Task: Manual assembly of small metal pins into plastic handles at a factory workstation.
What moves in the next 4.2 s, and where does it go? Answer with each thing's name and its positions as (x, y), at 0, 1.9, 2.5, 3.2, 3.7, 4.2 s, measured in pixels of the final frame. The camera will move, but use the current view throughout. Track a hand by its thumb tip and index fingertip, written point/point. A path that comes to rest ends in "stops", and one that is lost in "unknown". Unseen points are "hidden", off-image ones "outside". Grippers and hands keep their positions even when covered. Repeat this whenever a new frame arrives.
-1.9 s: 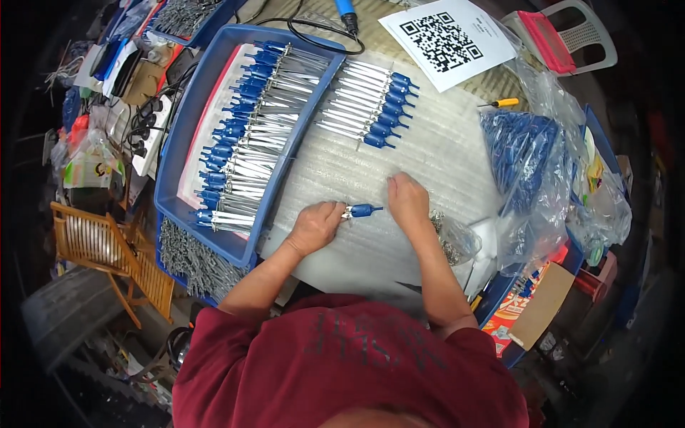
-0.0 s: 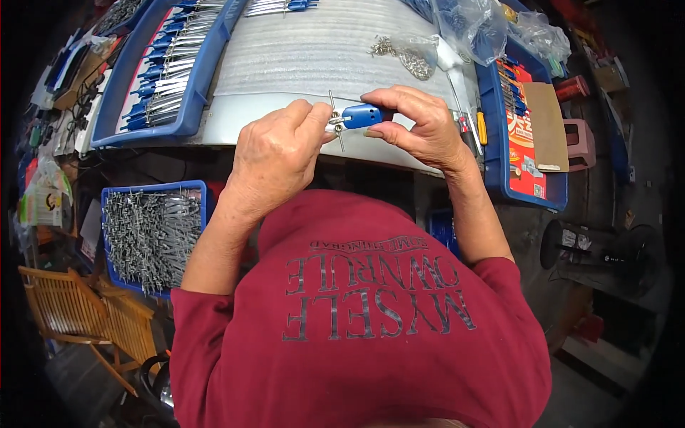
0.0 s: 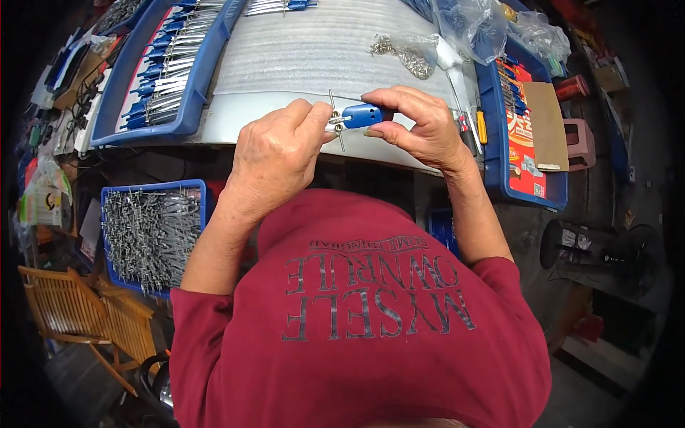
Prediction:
metal tool with blue plastic handle: (351, 118) (356, 125) (355, 125) (354, 121) (338, 106) (333, 87)
left hand: (323, 134)/(327, 111) (331, 139)/(336, 117) (335, 137)/(336, 118) (335, 135)/(335, 114) (321, 118)/(320, 105) (320, 98)/(315, 91)

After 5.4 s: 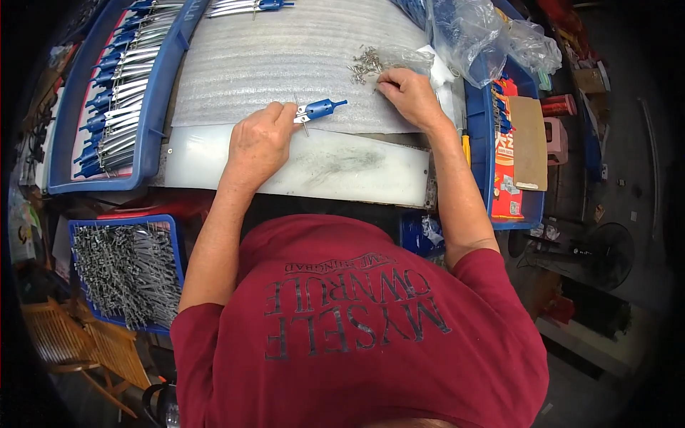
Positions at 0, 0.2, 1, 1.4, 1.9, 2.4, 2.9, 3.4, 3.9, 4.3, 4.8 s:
right hand: (380, 87)/(380, 82) (382, 87)/(383, 83) (379, 92)/(379, 89) (360, 100)/(365, 100) (332, 103)/(336, 103) (337, 103)/(340, 105) (334, 101)/(335, 104) (328, 102)/(339, 106) (376, 74)/(378, 72) (377, 74)/(379, 72) (363, 88)/(365, 88)

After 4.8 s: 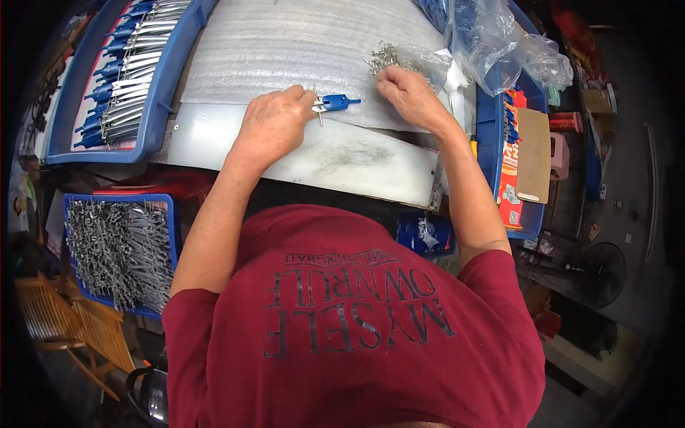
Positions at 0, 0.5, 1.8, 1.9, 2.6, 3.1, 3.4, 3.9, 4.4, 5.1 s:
metal tool with blue plastic handle: (327, 104) (330, 105) (328, 107) (329, 108) (342, 118) (342, 123) (339, 124) (347, 125) (357, 128) (363, 134)
left hand: (310, 113)/(303, 106) (314, 114)/(308, 108) (314, 119)/(309, 111) (316, 122)/(310, 113) (322, 133)/(322, 117) (321, 140)/(317, 123) (315, 141)/(320, 121) (326, 139)/(333, 120) (339, 142)/(343, 122) (341, 146)/(349, 125)
right hand: (380, 83)/(381, 85) (352, 99)/(357, 102) (349, 107)/(360, 102) (352, 108)/(363, 101) (361, 108)/(349, 119) (361, 113)/(348, 120) (359, 117)/(348, 123) (365, 117)/(357, 123) (373, 120)/(362, 127) (380, 129)/(368, 132)

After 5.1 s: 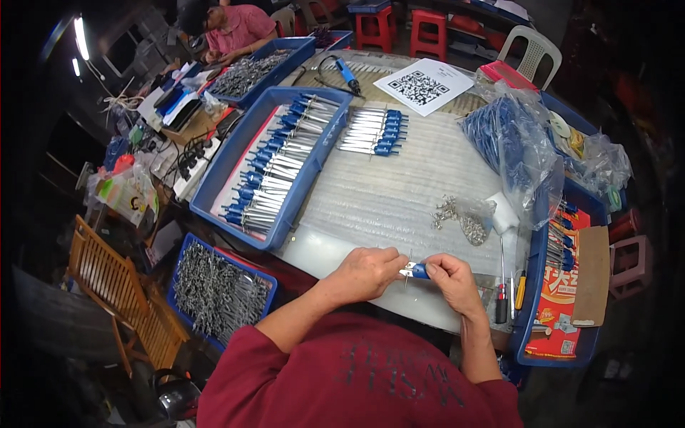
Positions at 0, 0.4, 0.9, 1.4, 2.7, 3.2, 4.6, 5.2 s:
metal tool with blue plastic handle: (414, 271) (411, 275) (403, 270) (397, 278) (400, 281) (404, 281) (406, 251) (373, 154)
left hand: (397, 278)/(403, 263) (393, 283)/(397, 269) (388, 278)/(389, 265) (383, 286)/(386, 272) (383, 288)/(388, 274) (388, 288)/(388, 277) (386, 256)/(390, 245) (366, 162)/(366, 153)
right hand: (427, 268)/(421, 269) (425, 268)/(419, 271) (423, 258)/(411, 265) (408, 278)/(404, 272) (413, 279)/(409, 275) (421, 274)/(410, 277) (434, 263)/(440, 247) (430, 277)/(430, 268)

